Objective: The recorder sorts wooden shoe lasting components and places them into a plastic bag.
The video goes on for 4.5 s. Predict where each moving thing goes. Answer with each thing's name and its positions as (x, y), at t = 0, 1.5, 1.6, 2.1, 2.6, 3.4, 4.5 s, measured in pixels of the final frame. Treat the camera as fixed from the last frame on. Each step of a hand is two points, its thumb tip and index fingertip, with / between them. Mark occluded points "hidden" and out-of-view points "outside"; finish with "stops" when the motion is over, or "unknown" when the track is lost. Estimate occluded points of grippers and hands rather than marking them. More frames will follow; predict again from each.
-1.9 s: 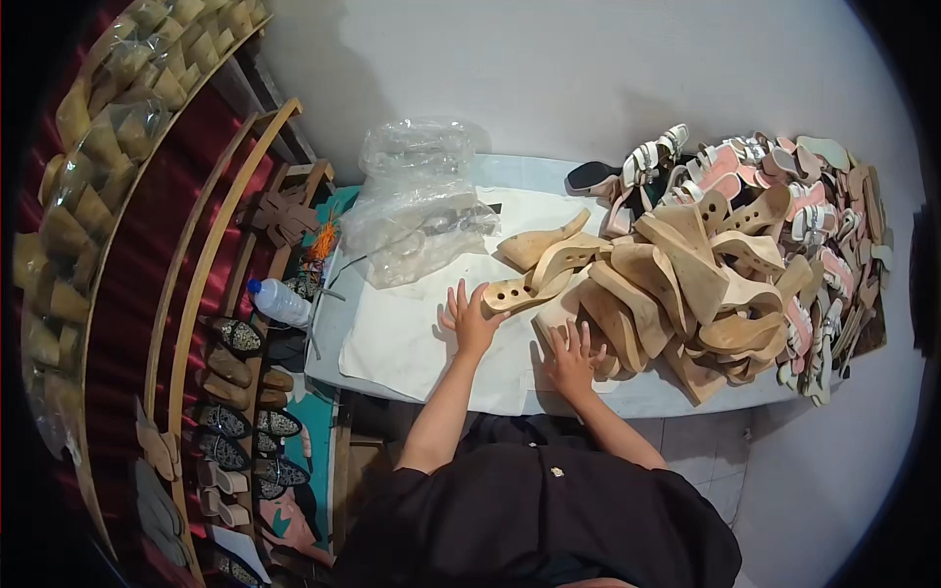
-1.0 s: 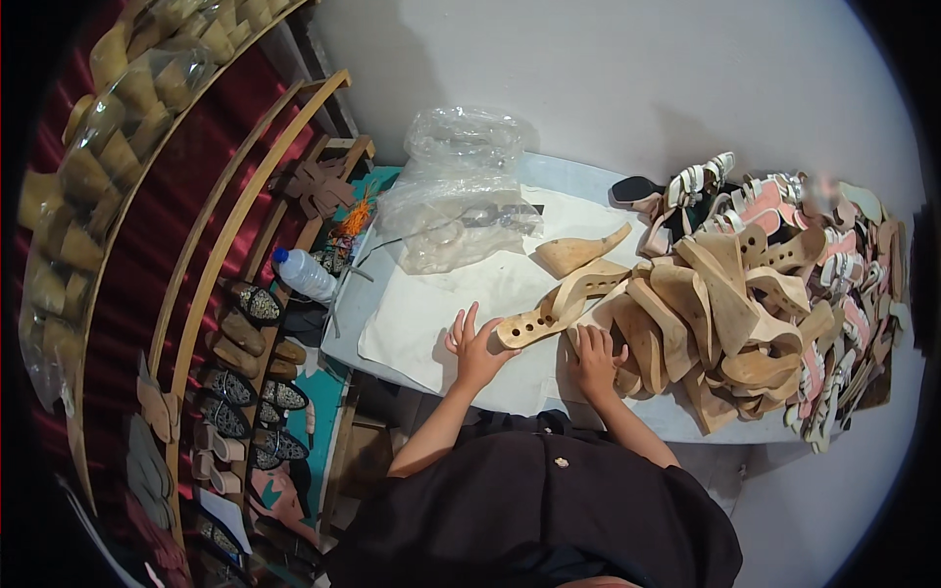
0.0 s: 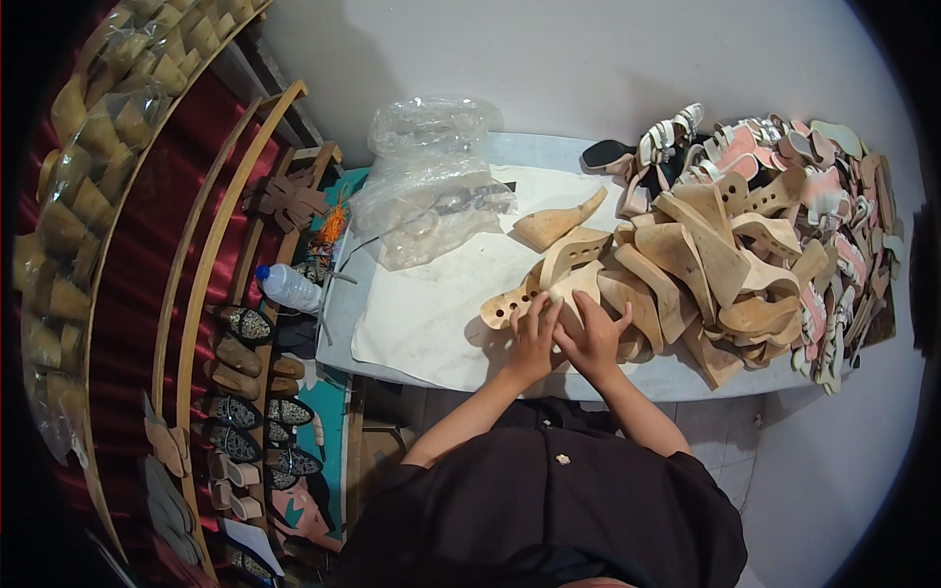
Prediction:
wooden wedge sole with drilled holes: (510, 304) (505, 308) (493, 313) (469, 325) (473, 334) (475, 335) (496, 329)
wooden wedge sole with stamped marking: (576, 294) (530, 258) (504, 269) (478, 279) (476, 315) (483, 311) (490, 315)
curved wooden wedge sole with holes: (573, 251) (573, 251) (573, 251) (573, 251) (512, 267) (551, 234) (562, 240)
left hand: (570, 346)/(560, 305) (495, 334)/(481, 300) (479, 339)/(467, 305) (452, 356)/(443, 316) (451, 344)/(438, 311) (466, 337)/(446, 308) (465, 334)/(457, 304)
right hand: (560, 330)/(576, 297) (536, 298)/(556, 257) (515, 311)/(536, 267) (495, 299)/(489, 269) (523, 287)/(519, 260) (571, 248)/(570, 225) (551, 318)/(545, 283)

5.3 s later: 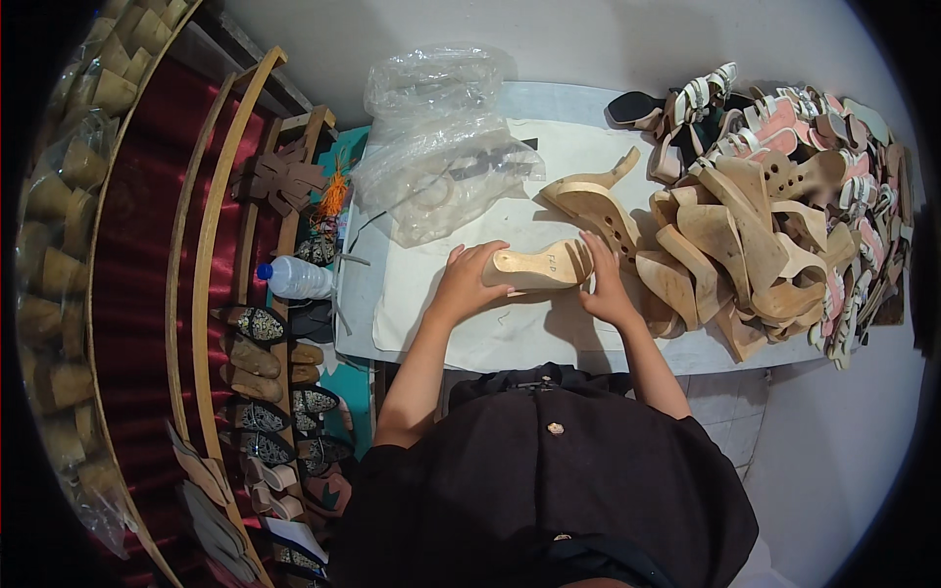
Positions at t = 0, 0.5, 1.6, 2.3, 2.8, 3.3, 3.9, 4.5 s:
wooden wedge sole with drilled holes: (547, 287) (530, 287) (542, 270) (543, 264) (538, 288) (541, 285) (533, 284) (554, 305)
wooden wedge sole with stamped marking: (538, 266) (533, 269) (508, 216) (509, 277) (515, 269) (514, 267) (501, 272) (520, 294)
clear plastic bag: (440, 181) (440, 181) (440, 181) (440, 181) (440, 181) (440, 181) (442, 179) (486, 163)
left hand: (511, 291)/(503, 248) (505, 303)/(497, 245) (514, 293)/(491, 254) (513, 321)/(484, 254) (501, 310)/(482, 257) (432, 246)/(401, 227) (420, 205)/(401, 199) (503, 259)/(473, 224)
right hand: (586, 291)/(583, 237) (565, 304)/(568, 253) (554, 249)/(562, 210) (554, 274)/(538, 250) (572, 276)/(563, 249) (562, 282)/(556, 241) (547, 270)/(549, 224) (571, 222)/(558, 210)

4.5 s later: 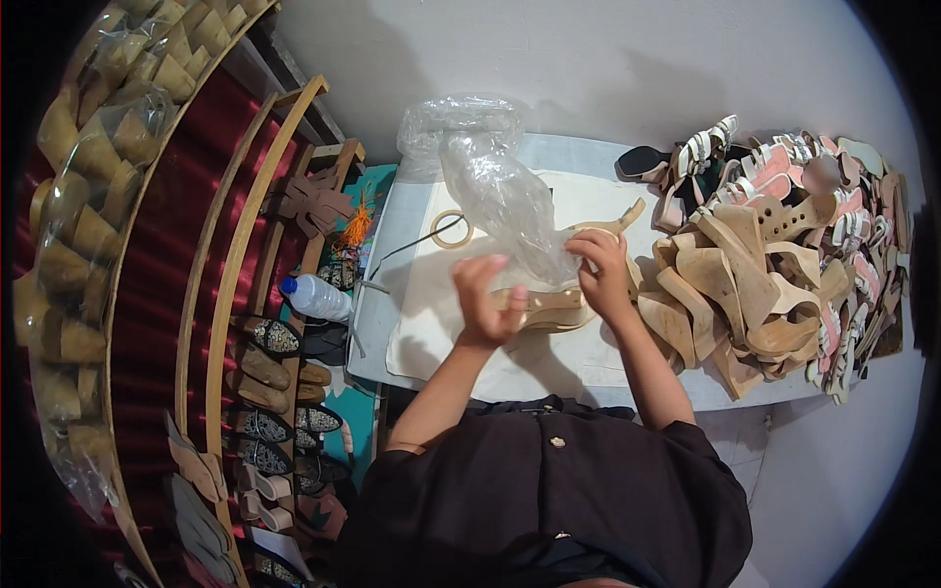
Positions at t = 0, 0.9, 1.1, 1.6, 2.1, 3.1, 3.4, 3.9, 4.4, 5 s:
wooden wedge sole with drilled holes: (556, 319) (556, 319) (556, 319) (556, 319) (556, 319) (556, 319) (556, 319) (556, 319) (556, 319) (540, 331)
wooden wedge sole with stamped marking: (541, 301) (541, 301) (541, 301) (541, 301) (541, 301) (541, 301) (541, 301) (541, 301) (541, 301) (516, 310)
clear plastic bag: (507, 206) (533, 199) (537, 202) (497, 251) (500, 255) (506, 257) (494, 270) (456, 293) (444, 289) (378, 303)
left hand: (519, 289)/(496, 256) (479, 193)/(474, 187) (486, 191)/(478, 186) (409, 212)/(404, 204) (520, 314)/(500, 280) (401, 292)/(412, 281) (372, 286)/(382, 274) (536, 374)/(483, 333) (374, 308)/(367, 287) (415, 324)/(411, 310)
right hand: (580, 262)/(568, 251) (657, 196)/(671, 172) (590, 265)/(587, 244) (588, 277)/(574, 256) (582, 246)/(573, 219) (598, 228)/(597, 206) (602, 244)/(597, 219) (563, 261)/(558, 240) (544, 320)/(576, 242) (549, 318)/(550, 290)

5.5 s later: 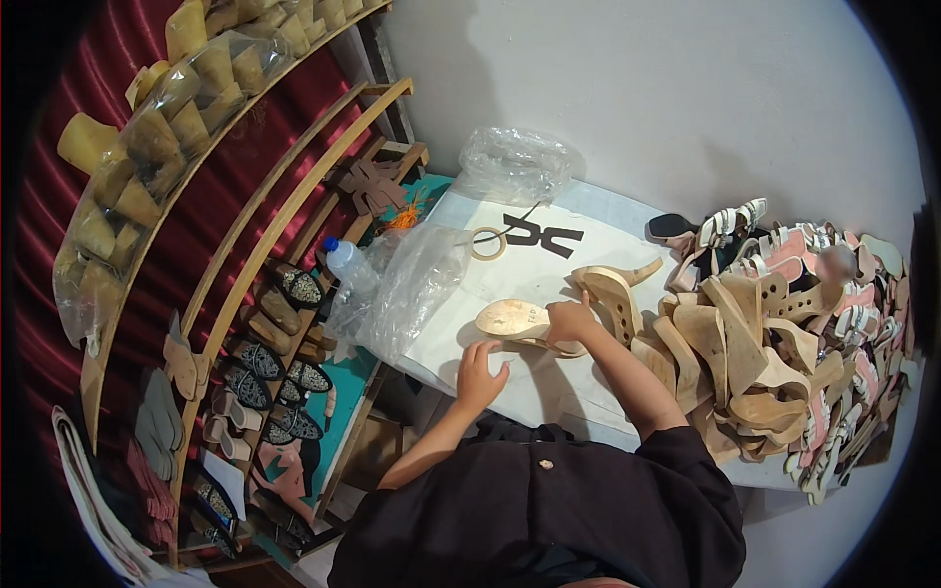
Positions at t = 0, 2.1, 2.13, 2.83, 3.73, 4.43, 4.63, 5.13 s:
wooden wedge sole with drilled holes: (541, 343) (564, 380) (567, 383) (541, 358) (521, 363) (520, 348) (498, 336) (511, 336)
wooden wedge sole with stamped marking: (520, 319) (543, 326) (549, 325) (565, 294) (547, 292) (556, 299) (545, 301) (554, 294)
clear plastic bag: (404, 291) (434, 287) (440, 286) (503, 296) (513, 288) (509, 307) (506, 302) (518, 307)
left hand: (507, 371)/(494, 345) (459, 324)/(446, 313) (464, 324)/(450, 314) (519, 367)/(514, 360) (499, 364)/(492, 350) (488, 385)/(467, 368) (485, 361)/(466, 343) (455, 385)/(418, 369)
right hand: (551, 347)/(553, 322) (546, 347)/(551, 331) (550, 344)/(550, 332) (565, 290)/(543, 291) (547, 289)/(521, 296) (553, 292)/(531, 288) (548, 296)/(523, 290) (544, 306)/(520, 300)

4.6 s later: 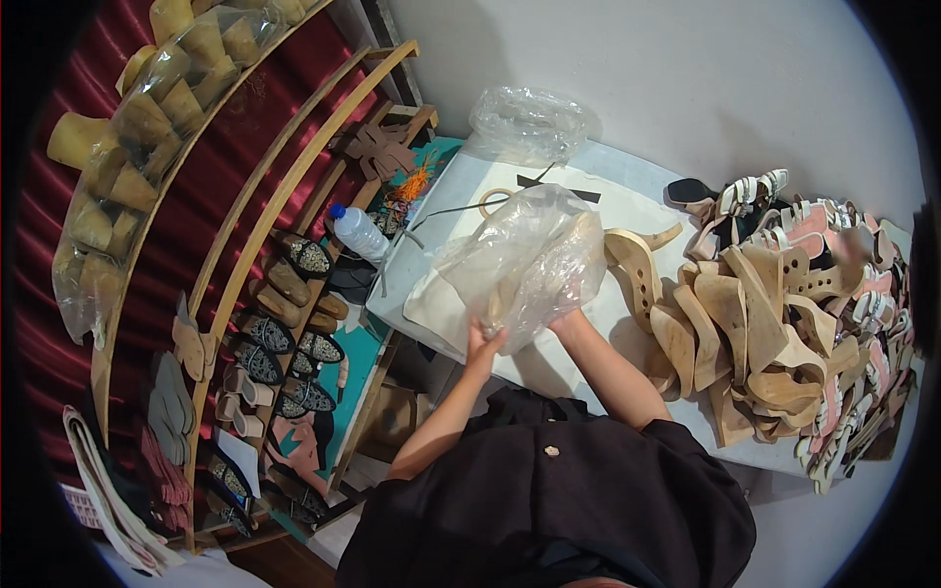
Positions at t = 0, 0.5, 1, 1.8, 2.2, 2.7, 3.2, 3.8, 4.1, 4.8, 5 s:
wooden wedge sole with drilled holes: (515, 301) (524, 303) (510, 306) (504, 292) (498, 300) (487, 271) (489, 277) (482, 286) (483, 284) stops
wooden wedge sole with stamped marking: (563, 265) (571, 258) (518, 254) (556, 255) (540, 249) (498, 222) (493, 228) (490, 226) (495, 225) (502, 236) (498, 234)
clear plastic bag: (522, 265) (534, 271) (498, 299) (540, 290) (541, 289) (529, 253) (523, 253) (527, 248) (532, 254) (537, 268) (534, 265)
left hand: (500, 326)/(480, 308) (469, 352)/(431, 335) (565, 275)/(569, 260) (498, 323)/(487, 313) (517, 355)/(518, 354) (485, 303)/(470, 279) (502, 316)/(475, 272) (492, 253)/(478, 222) (502, 243)/(507, 229) (482, 315)/(453, 274) (483, 306)/(460, 267)
right hand: (566, 259)/(540, 253) (562, 269)/(537, 263) (526, 293)/(515, 282) (546, 256)/(529, 256) (525, 255)/(511, 264) (490, 249)/(488, 238) (496, 242)/(500, 227) (491, 245)/(491, 232) (502, 252)/(493, 242) (523, 280)/(514, 277) (525, 279)/(516, 273)

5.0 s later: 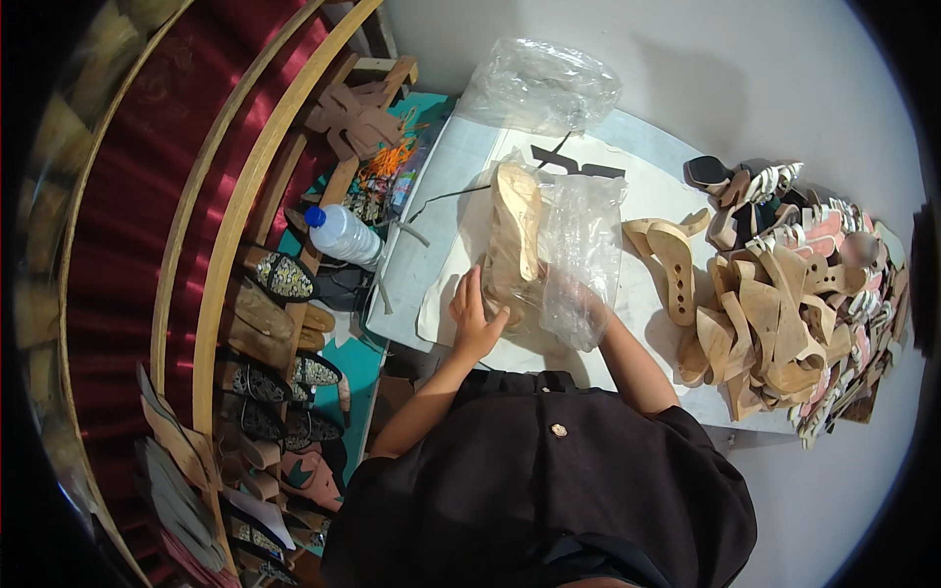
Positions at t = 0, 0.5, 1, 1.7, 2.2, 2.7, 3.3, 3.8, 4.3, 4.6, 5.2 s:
curved wooden wedge sole with holes: (672, 268) (672, 268) (672, 268) (665, 246) (739, 246) (735, 304) (621, 316) (632, 310) (635, 310) (638, 307) (631, 303)
wooden wedge sole with upturned toe: (662, 228) (662, 228) (662, 228) (655, 228) (629, 233) (648, 271) (648, 290) (651, 292) (653, 291) (653, 286) (647, 284)
left hand: (510, 313)/(477, 270) (510, 281)/(516, 259) (555, 278)/(543, 236) (623, 212)/(606, 201) (629, 229)/(597, 225) (643, 297)/(619, 272) (585, 363)/(575, 313) (614, 358)/(610, 310) (612, 355)/(611, 310) (611, 349)/(616, 308) (617, 343)/(607, 299)
right hand: (551, 275)/(536, 266) (617, 279)/(589, 276) (673, 325)/(683, 307) (660, 262)/(673, 234) (756, 269)/(766, 257) (740, 326)/(757, 314) (623, 353)/(627, 348) (624, 356)/(628, 338) (635, 345)/(655, 320) (631, 330)/(656, 309) (634, 309)/(625, 302)

